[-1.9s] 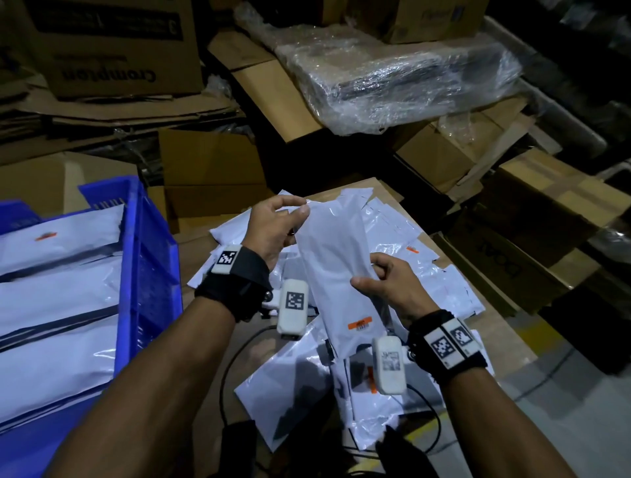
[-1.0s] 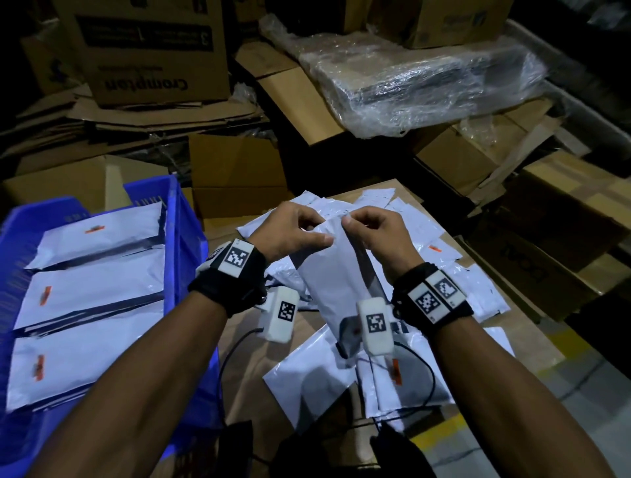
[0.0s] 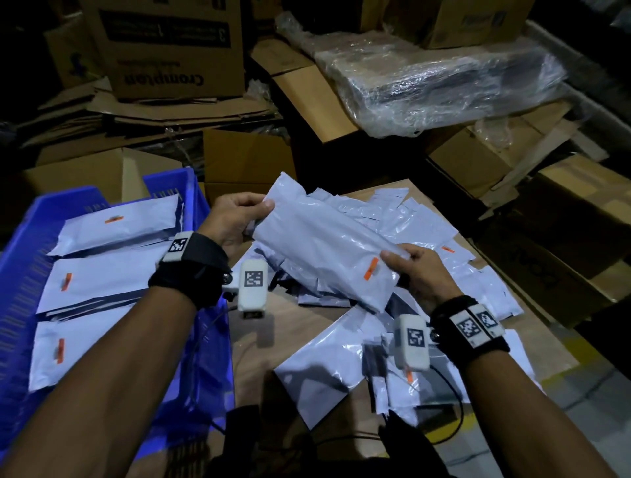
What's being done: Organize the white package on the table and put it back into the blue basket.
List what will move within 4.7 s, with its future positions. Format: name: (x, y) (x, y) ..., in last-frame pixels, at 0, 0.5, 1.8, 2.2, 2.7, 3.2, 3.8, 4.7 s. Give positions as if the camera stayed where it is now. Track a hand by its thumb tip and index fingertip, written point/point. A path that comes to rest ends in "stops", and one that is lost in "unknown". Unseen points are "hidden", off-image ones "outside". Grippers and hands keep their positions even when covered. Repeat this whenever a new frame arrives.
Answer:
white package with orange sticker: (325, 246) (325, 250) (284, 210) (112, 224) (90, 259) (99, 271) (110, 270) (113, 268)
left hand: (273, 204)/(276, 203) (275, 201)/(278, 209) (209, 223)/(202, 212) outside outside (6, 301)/outside (70, 280)/(72, 278) (118, 270)/(118, 258)
right hand: (380, 257)/(380, 259) (388, 243)/(383, 248) (289, 215)/(285, 203) (132, 222)/(120, 206) (102, 239)/(101, 241) (99, 252)/(97, 242) (128, 274)/(135, 256) (119, 227)/(120, 217)

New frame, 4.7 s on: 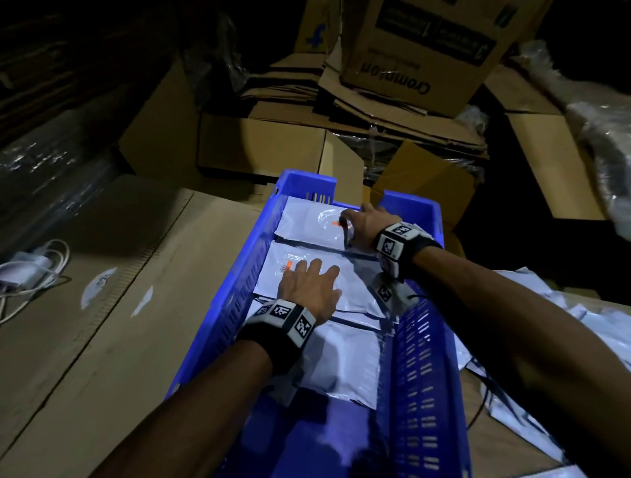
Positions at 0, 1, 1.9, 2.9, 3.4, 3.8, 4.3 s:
left hand: (338, 287)/(334, 269) (356, 325)/(377, 271) (380, 331)/(392, 302) (377, 296)/(369, 272) (495, 307)/(468, 288) outside (584, 387)/(557, 346)
right hand: (347, 236)/(345, 223) (434, 325)/(442, 299) (440, 325)/(441, 304) (439, 324)/(440, 300) (510, 355)/(505, 338) outside outside

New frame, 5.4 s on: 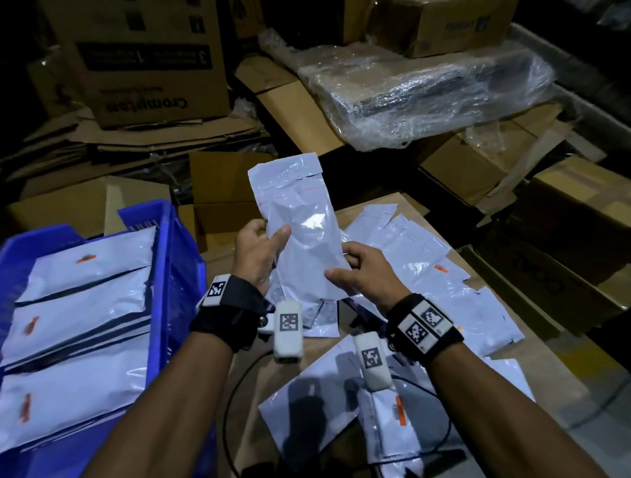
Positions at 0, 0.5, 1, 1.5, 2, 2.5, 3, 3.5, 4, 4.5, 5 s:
white package with orange sticker: (301, 227) (290, 218) (281, 236) (278, 236) (267, 249) (232, 254) (150, 296) (52, 348) (70, 382) (72, 386) (105, 363)
left hand: (287, 228)/(280, 223) (284, 214)/(278, 211) (264, 239)/(262, 222) (236, 217)/(234, 208) (190, 209)/(190, 207) (136, 189)/(139, 221) outside/(3, 284) outside outside outside (84, 412)/(91, 366)
right hand: (330, 273)/(329, 257) (335, 261)/(325, 252) (321, 272)/(343, 245) (321, 280)/(347, 243) (330, 270)/(347, 238) (313, 253)/(316, 255) (211, 287)/(221, 259) (106, 310)/(107, 291) (126, 347)/(123, 331) (129, 350)/(116, 358) (146, 341)/(164, 328)

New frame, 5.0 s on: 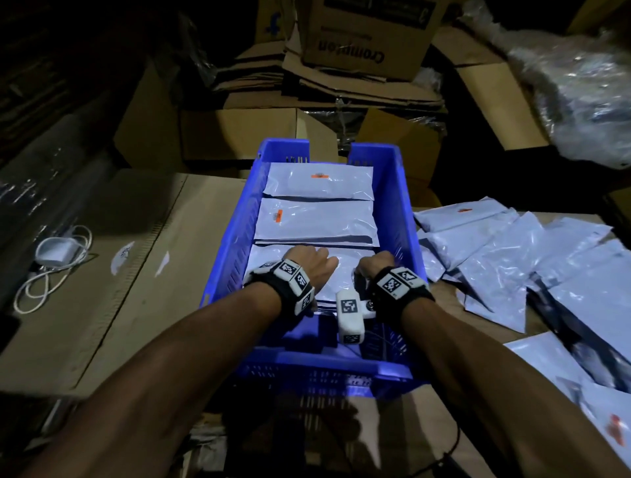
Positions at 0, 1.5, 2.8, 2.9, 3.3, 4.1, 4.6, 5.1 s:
white package with orange sticker: (592, 271) (592, 271) (579, 291) (580, 291) (594, 307) outside outside (598, 252)
left hand: (316, 300)/(322, 267) (346, 258)/(337, 242) (566, 299)/(550, 300) (565, 299)/(559, 301) (601, 252)/(597, 250) (623, 294)/(613, 285) (607, 277)/(603, 259) (538, 226)/(527, 203)
right hand: (365, 264)/(370, 259) (377, 240)/(376, 245) outside outside outside outside outside outside

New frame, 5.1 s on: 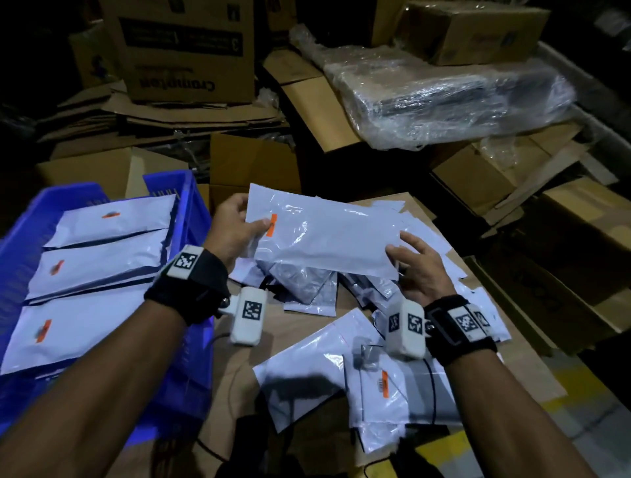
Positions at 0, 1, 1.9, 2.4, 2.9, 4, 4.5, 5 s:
white package with orange sticker: (325, 234) (89, 242) (101, 258) (95, 259) stops
white package with printed label: (287, 235) (287, 235) (287, 235) (287, 235) (287, 235) (293, 237) (290, 236) (291, 197)
left hand: (269, 223)/(262, 204) (42, 255)/(42, 249) (92, 262)/(78, 252) (86, 262)/(73, 253) (113, 225)/(110, 225) (279, 255)/(244, 271) (266, 241)/(256, 241) (259, 199)/(253, 187)
right hand: (388, 250)/(394, 236) (135, 226)/(124, 219) (121, 261)/(126, 243) (124, 262)/(133, 248) (179, 249)/(191, 242) (325, 232)/(335, 217) (316, 221)/(329, 218) (335, 190)/(333, 192)

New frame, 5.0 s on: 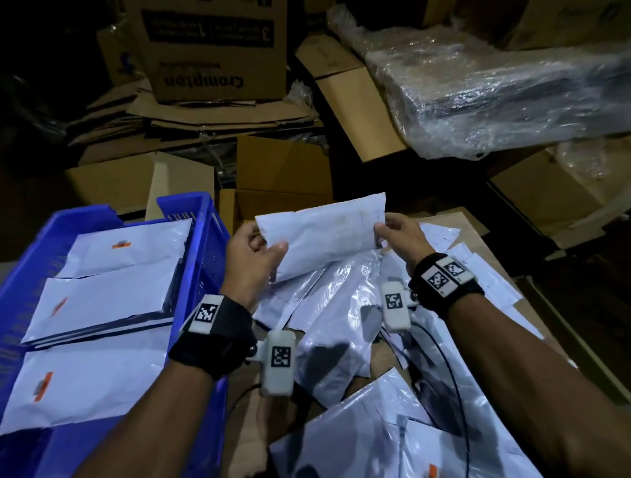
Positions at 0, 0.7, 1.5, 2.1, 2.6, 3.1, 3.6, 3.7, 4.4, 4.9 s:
white package with printed label: (323, 235) (360, 237) (284, 251) (182, 265) (3, 364) (44, 459) (60, 458) (75, 455) (52, 453) (79, 465)
left hand: (283, 244)/(277, 228) (310, 292)/(307, 260) (174, 320)/(172, 292) (94, 389)/(86, 369) outside outside outside outside outside outside
right hand: (378, 227)/(375, 230) (379, 240)/(373, 234) (280, 273)/(291, 241) (175, 284)/(190, 252) (25, 379)/(7, 364) (80, 444)/(72, 441) (90, 443)/(87, 443) (83, 441)/(80, 437) (74, 473)/(46, 474) (71, 445)/(42, 449)

